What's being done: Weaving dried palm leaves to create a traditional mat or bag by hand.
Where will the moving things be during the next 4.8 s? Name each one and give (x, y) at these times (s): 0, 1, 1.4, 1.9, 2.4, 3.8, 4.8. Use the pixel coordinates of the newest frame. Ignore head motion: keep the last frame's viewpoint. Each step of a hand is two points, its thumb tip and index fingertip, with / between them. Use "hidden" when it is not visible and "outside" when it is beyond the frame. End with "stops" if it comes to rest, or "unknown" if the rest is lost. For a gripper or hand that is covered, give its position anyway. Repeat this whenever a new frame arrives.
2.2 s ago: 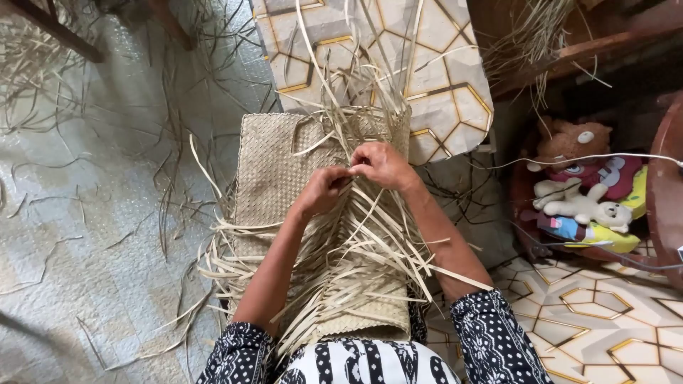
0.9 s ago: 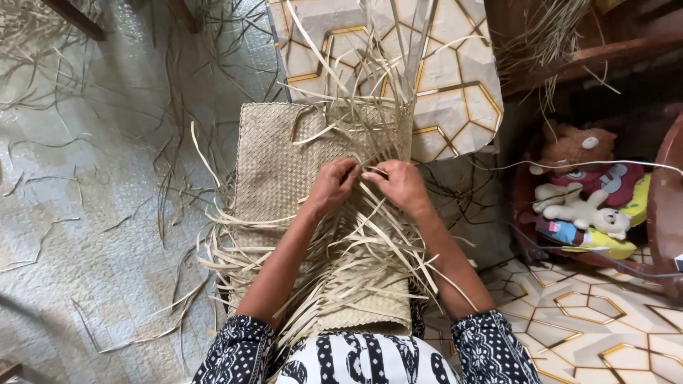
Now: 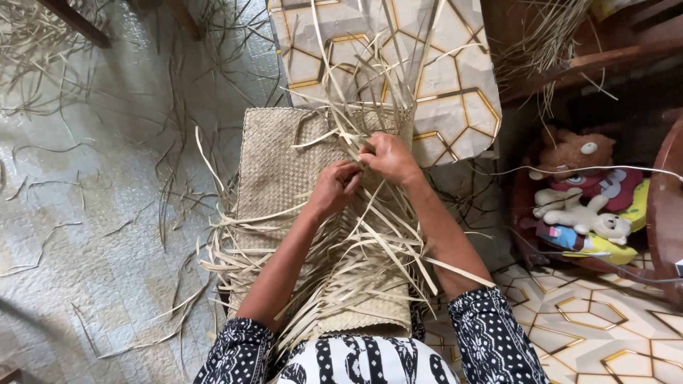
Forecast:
left hand: (361, 177)/(362, 176) (368, 169)/(370, 172) (369, 171)/(370, 169) (373, 170)/(371, 170) (370, 167)/(367, 168) (372, 162)/(376, 170) (378, 157)/(378, 164)
right hand: (359, 163)/(364, 163) (376, 171)/(376, 166) (378, 177)/(384, 170) (375, 155)/(373, 154) (371, 158)/(373, 152) (394, 160)/(394, 163) (389, 172)/(392, 176)

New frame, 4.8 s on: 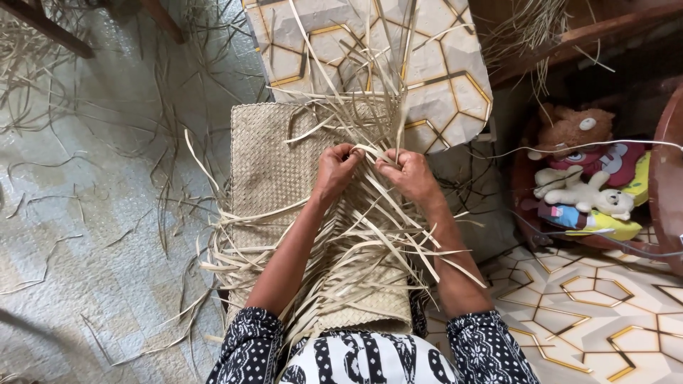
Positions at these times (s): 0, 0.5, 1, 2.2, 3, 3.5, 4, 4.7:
left hand: (364, 153)/(365, 161) (362, 154)/(363, 160) (365, 156)/(362, 162) (364, 160)/(362, 161) (374, 157)/(375, 157) (375, 156)/(379, 150) (373, 153)/(374, 155) (380, 154)/(379, 153)
right hand: (375, 168)/(379, 172) (381, 171)/(388, 182) (376, 146)/(380, 144) (358, 137)/(358, 132) (376, 165)/(393, 170) (364, 142)/(368, 136) (372, 160)/(381, 151) (384, 147)/(386, 147)

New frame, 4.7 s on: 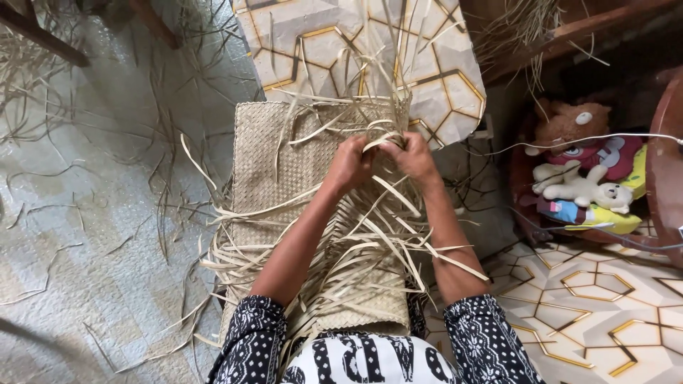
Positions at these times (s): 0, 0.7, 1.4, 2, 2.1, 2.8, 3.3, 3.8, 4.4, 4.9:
left hand: (375, 154)/(374, 154) (378, 149)/(377, 144) (384, 153)/(388, 156) (384, 150)/(386, 153) (383, 151)/(384, 151) (383, 149)/(386, 150) (384, 148)/(387, 150) (388, 148)/(391, 149) (389, 146)/(385, 148) (387, 148)/(385, 146)
right hand: (377, 148)/(380, 148) (378, 139)/(392, 138) (388, 160)/(399, 163) (391, 136)/(404, 136) (386, 138)/(402, 136) (397, 155)/(406, 168) (395, 148)/(404, 151) (386, 134)/(391, 129) (385, 133)/(392, 127) (386, 139)/(391, 128)

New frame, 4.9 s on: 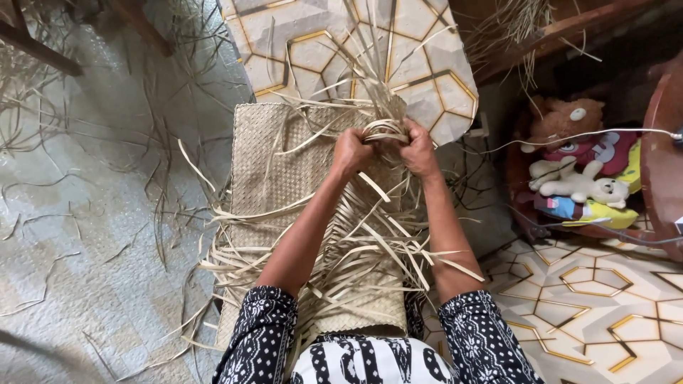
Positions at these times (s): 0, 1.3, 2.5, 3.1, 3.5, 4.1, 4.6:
partly woven palm leaf mat: (315, 220) (316, 217) (311, 239) (306, 238) (306, 238) stops
left hand: (379, 151)/(377, 149) (381, 149)/(386, 138) (370, 156)/(372, 154) (357, 174)/(362, 181) (365, 180)/(367, 171) (274, 67)/(271, 76) (393, 208)/(406, 196)
right hand: (377, 143)/(382, 131) (388, 191)/(399, 162) (406, 251)/(398, 238) (489, 250)/(480, 234) (371, 218)/(377, 197) (360, 221)/(374, 195) (403, 191)/(403, 185)

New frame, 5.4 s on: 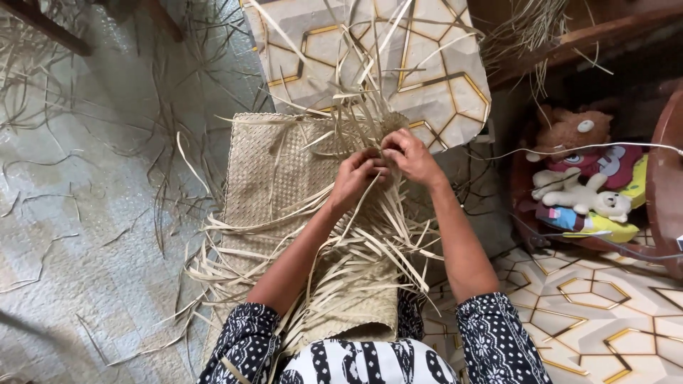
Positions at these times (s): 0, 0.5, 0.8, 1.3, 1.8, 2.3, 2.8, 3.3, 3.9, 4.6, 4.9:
left hand: (375, 160)/(380, 151) (371, 156)/(378, 148) (371, 151)/(378, 152) (383, 158)/(386, 162) (244, 197)/(243, 196) (354, 170)/(345, 175) (348, 176)/(347, 180) (340, 186)/(342, 191) (342, 185)/(346, 180) (338, 188)/(344, 184) (345, 185)/(346, 182)
right hand: (383, 153)/(383, 147) (378, 162)/(382, 158) (400, 180)/(397, 177) (384, 142)/(380, 135) (373, 150)/(379, 142) (373, 151)/(376, 145) (427, 274)/(405, 260) (377, 294)/(363, 274) (357, 166)/(355, 165) (350, 198)/(354, 193) (355, 194)/(358, 191)

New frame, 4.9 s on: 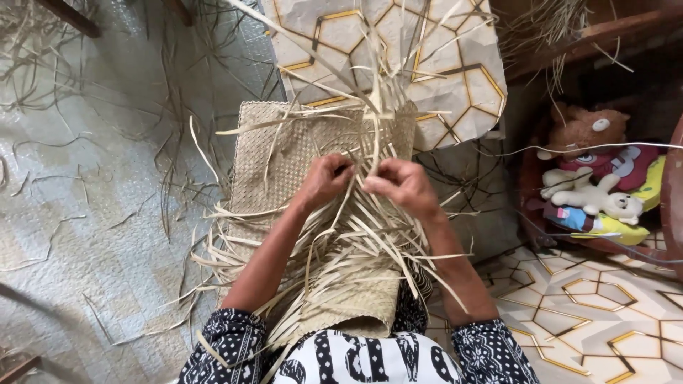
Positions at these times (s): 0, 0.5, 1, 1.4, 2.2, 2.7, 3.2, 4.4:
left hand: (354, 175)/(355, 171) (354, 169)/(357, 168) (359, 167)/(363, 163) (356, 171)/(359, 168) (368, 170)/(364, 167) (363, 169)/(365, 168) (369, 161)/(371, 162) (376, 157)/(378, 157)
right hand: (365, 184)/(369, 180) (368, 180)/(367, 181) (360, 153)/(357, 150) (363, 161)/(363, 155) (356, 147)/(357, 153) (370, 173)/(373, 171) (375, 168)/(382, 168) (380, 164)/(393, 166)

